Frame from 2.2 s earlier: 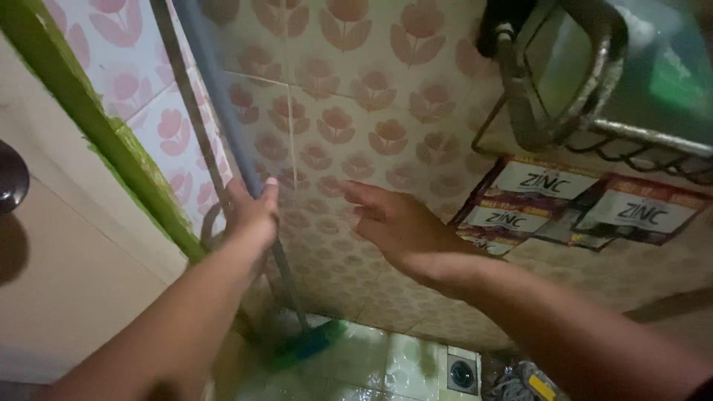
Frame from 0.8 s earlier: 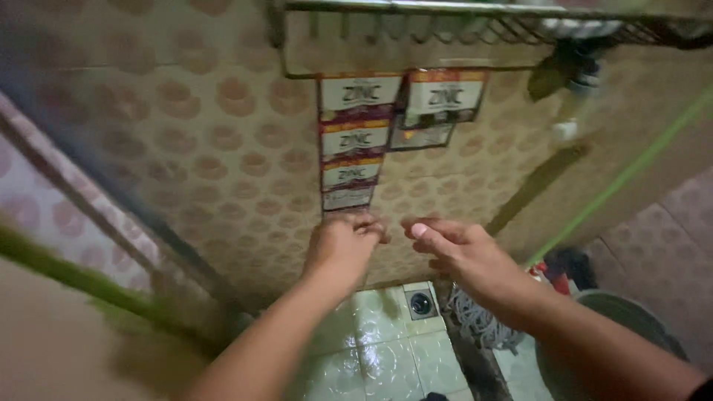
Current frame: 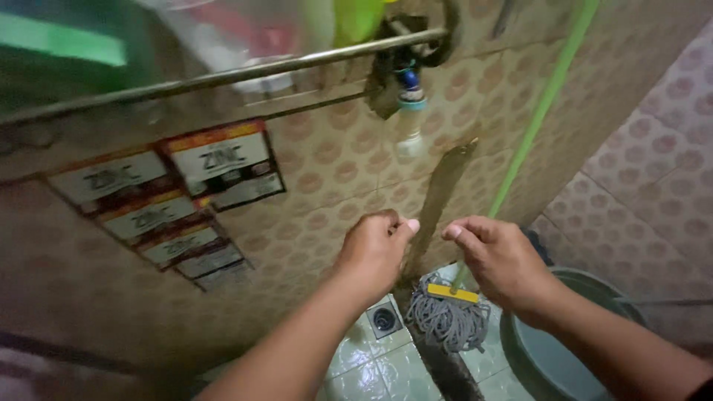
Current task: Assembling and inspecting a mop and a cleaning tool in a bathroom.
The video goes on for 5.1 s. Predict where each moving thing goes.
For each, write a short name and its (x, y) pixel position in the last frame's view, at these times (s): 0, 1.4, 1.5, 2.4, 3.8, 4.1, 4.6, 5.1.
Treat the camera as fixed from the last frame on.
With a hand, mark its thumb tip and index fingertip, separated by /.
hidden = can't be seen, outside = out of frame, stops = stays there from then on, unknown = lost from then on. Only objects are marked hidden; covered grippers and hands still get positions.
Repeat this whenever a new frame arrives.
green-handled string mop: (521, 154) (521, 154) (521, 154) (501, 176) (468, 226) (460, 225) (435, 255) (411, 276)
left hand: (415, 222)/(405, 233) (506, 157)/(502, 146) (505, 155)/(502, 144) (529, 148)/(507, 135) (538, 205)/(522, 232) (526, 185)/(506, 219) (484, 228)/(461, 254) (397, 261)/(387, 295)
right hand: (451, 231)/(443, 244) (540, 128)/(544, 104) (532, 127)/(537, 99) (505, 167)/(505, 166) (479, 328)/(472, 309) (479, 332)/(472, 312) (459, 346)/(465, 293) (432, 343)/(438, 315)

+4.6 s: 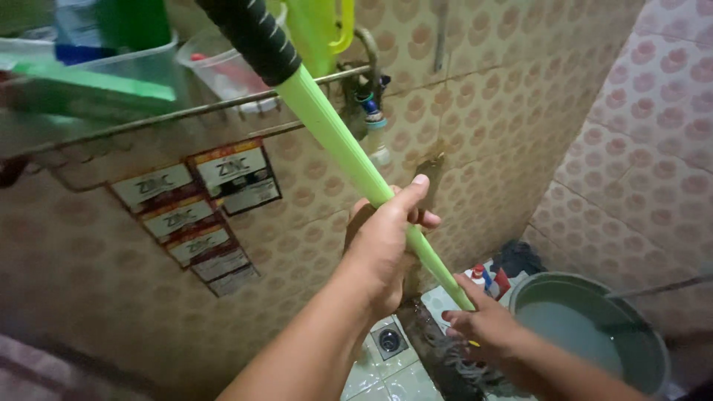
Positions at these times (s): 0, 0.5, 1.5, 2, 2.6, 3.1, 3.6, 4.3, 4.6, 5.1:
green-handled string mop: (421, 247) (395, 273) (423, 275) (484, 278) (518, 293) (509, 304) (517, 297) (524, 322) (521, 339) (521, 356)
left hand: (421, 178)/(412, 204) (361, 202)/(358, 230) (351, 211)/(364, 254) (467, 234)/(478, 256) (519, 250)/(526, 272) (502, 275)/(513, 295) (510, 260)/(515, 280) (505, 307)/(522, 310) (498, 322)/(516, 348) (504, 361)/(498, 378)
right hand: (451, 323)/(453, 280) (425, 320)/(430, 298) (457, 298)/(454, 295) (504, 304)/(500, 294) (519, 323)/(521, 299) (541, 337)/(537, 316) (559, 344)/(552, 326) (552, 330)/(541, 317) (546, 344)/(535, 330) (549, 357)/(539, 343)

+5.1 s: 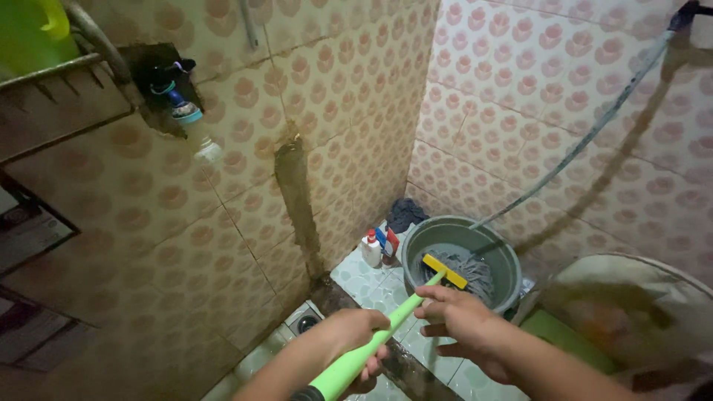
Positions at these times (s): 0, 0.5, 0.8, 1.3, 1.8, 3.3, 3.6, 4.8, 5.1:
green-handled string mop: (399, 316) (409, 308) (424, 312) (424, 331) (417, 335) (413, 330) (406, 328) (396, 363) (405, 364)
left hand: (387, 326)/(385, 344) (393, 351)/(399, 337) (409, 367)/(401, 341) outside/(404, 390) (406, 345)/(405, 367) (384, 400)/outside (382, 400)/outside outside outside
right hand: (419, 309)/(414, 297) (433, 316)/(423, 304) (436, 325)/(423, 314) (425, 351)/(401, 347) (437, 348)/(424, 342) (446, 349)/(436, 344) (435, 351)/(426, 343) (404, 355)/(393, 344) (410, 351)/(403, 342)

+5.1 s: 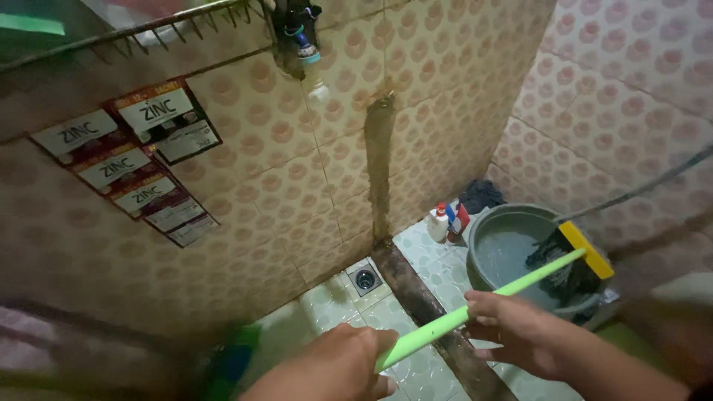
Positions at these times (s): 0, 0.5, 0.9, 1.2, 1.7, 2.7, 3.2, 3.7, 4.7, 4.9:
green-handled string mop: (468, 311) (473, 297) (472, 292) (471, 302) (477, 286) (449, 285) (454, 311) (455, 307) (459, 298) (448, 300)
left hand: (388, 394)/(381, 364) (414, 378)/(409, 348) (429, 334)/(419, 341) (423, 345)/(408, 349) (428, 323)/(416, 333) (404, 319)/(402, 319) (403, 350)/(397, 345) (399, 345)/(397, 343) (405, 339)/(385, 351) (393, 344)/(375, 353)
right hand: (472, 306)/(464, 300) (466, 292)/(467, 291) (468, 302)/(463, 310) (478, 301)/(473, 311) (487, 302)/(483, 309) (477, 283)/(468, 285) (494, 310)/(483, 299) (506, 314)/(495, 303) (496, 315)/(487, 304) (497, 320)/(489, 304)

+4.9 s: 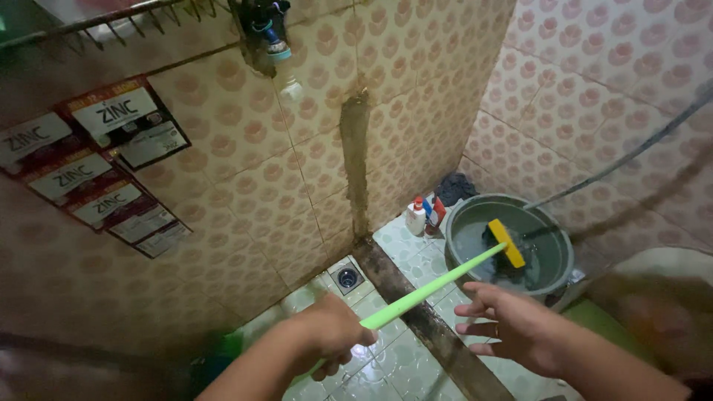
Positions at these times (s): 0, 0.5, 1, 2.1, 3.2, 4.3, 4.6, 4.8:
green-handled string mop: (426, 291) (412, 289) (427, 274) (426, 282) (366, 341) (308, 351) (286, 358) (300, 365)
left hand: (374, 339)/(357, 351) (364, 332)/(351, 337) (380, 307)/(372, 310) (371, 330)/(340, 343) outside outside outside outside
right hand: (472, 306)/(464, 291) (474, 306)/(465, 292) (497, 312)/(484, 298) (448, 317)/(448, 262) (390, 330)/(402, 308) (360, 343)/(376, 313) (341, 347)/(360, 325) (354, 356)/(370, 337)

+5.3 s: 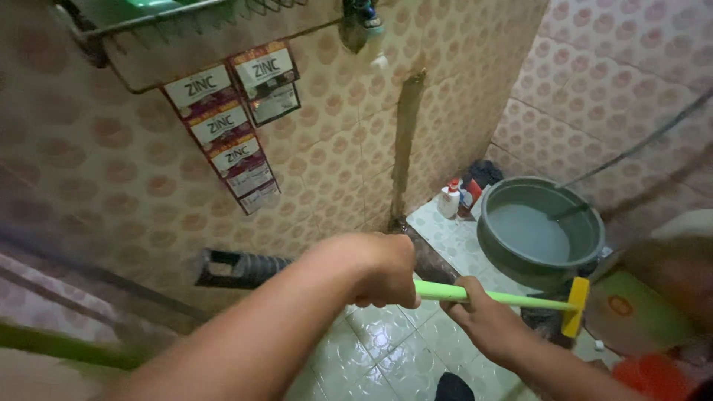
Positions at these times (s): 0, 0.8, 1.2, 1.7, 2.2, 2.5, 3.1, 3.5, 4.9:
green-handled string mop: (457, 293) (452, 290) (444, 279) (446, 252) (426, 251) (415, 238) (409, 210) (406, 194) (413, 175)
left hand: (409, 311)/(378, 305) (430, 288)/(423, 275) (381, 274)/(385, 267) (386, 214)/(383, 215) (374, 185)/(368, 199) (339, 163)/(334, 177) (336, 138)/(334, 155) (342, 124)/(335, 135) (347, 139)/(330, 121)
right hand: (444, 304)/(454, 294) (443, 303)/(445, 277) (448, 295)/(444, 284) (445, 274)/(448, 259) (436, 246)/(427, 235) (411, 190)/(408, 192) (368, 153)/(363, 159) (354, 139)/(348, 141) outside

